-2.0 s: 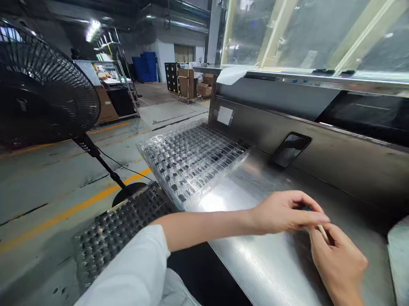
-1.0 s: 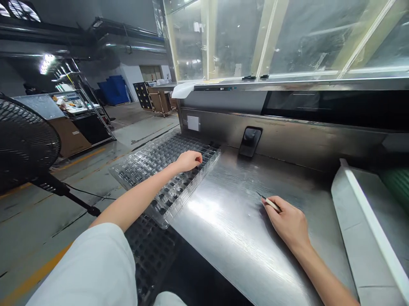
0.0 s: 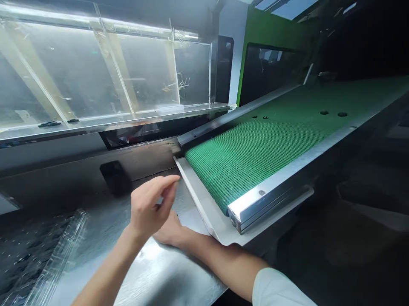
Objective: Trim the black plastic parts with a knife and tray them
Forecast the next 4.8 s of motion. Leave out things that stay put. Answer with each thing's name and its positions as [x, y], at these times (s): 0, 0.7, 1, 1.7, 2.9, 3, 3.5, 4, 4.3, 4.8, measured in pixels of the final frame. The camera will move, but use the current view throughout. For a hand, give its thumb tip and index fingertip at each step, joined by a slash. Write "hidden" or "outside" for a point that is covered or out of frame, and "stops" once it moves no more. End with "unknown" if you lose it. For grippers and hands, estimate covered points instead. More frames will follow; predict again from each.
craft knife with cream handle: [146, 216] [147, 202] [150, 204] [152, 206] [138, 210] [138, 211] [135, 210] [138, 209] stops
left hand: [171, 186]/[176, 182] [144, 209]/[156, 206] [143, 209]/[157, 206] [147, 210]/[155, 207] [141, 209]/[141, 214] [141, 209]/[141, 214] [138, 208]/[138, 215] [140, 209]/[140, 215] stops

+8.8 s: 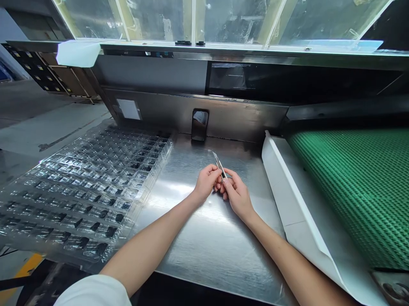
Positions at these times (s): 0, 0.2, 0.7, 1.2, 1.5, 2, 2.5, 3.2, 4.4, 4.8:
craft knife with cream handle: [222, 171] [222, 171] [222, 171] [222, 171] [222, 171] [221, 171] [223, 171] [228, 171] [224, 181] [228, 183]

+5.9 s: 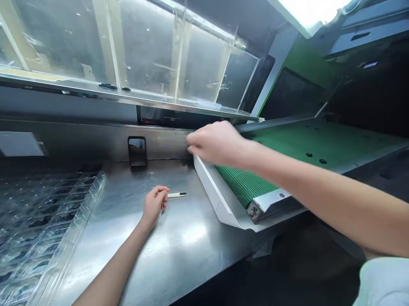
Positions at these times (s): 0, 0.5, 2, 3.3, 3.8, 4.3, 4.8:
small black plastic part: [251, 138] [259, 141] hidden [169, 202] [172, 205] [171, 206] hidden
small black plastic part: [309, 154] [309, 154] [309, 154] [309, 154] [309, 154] [309, 154] [249, 147]
left hand: [166, 191]/[169, 192] [169, 191]/[169, 191] [171, 193]/[172, 193] [176, 188]/[173, 200] [180, 191]/[179, 199] [182, 192]/[180, 200] [178, 189]/[177, 198]
right hand: [197, 146]/[199, 149] [257, 142]/[259, 142] [253, 141]/[251, 141] [308, 159]/[310, 156] [307, 162]/[310, 158] [301, 157]/[301, 156] [247, 145]/[254, 145]

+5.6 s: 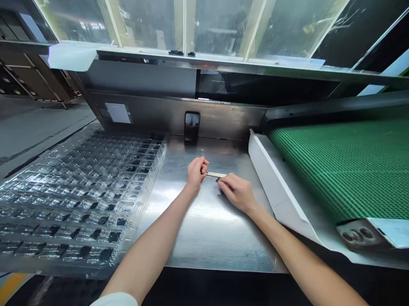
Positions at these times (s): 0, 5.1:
left hand: [205, 155]/[206, 164] [227, 188]/[223, 187]

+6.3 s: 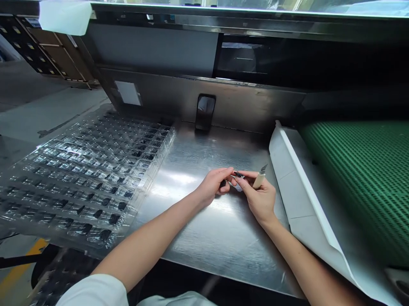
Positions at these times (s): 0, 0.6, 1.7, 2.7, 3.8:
craft knife with cream handle: [259, 178] [248, 183] [251, 173] [255, 170] [256, 171]
left hand: [237, 168]/[236, 177] [238, 174]/[240, 174] [236, 176]/[239, 163] [242, 179]/[242, 172] [236, 171]/[237, 165]
right hand: [238, 177]/[237, 174] [234, 180]/[233, 180] [235, 177]/[235, 179] [240, 174]/[239, 178] [249, 173]/[239, 177]

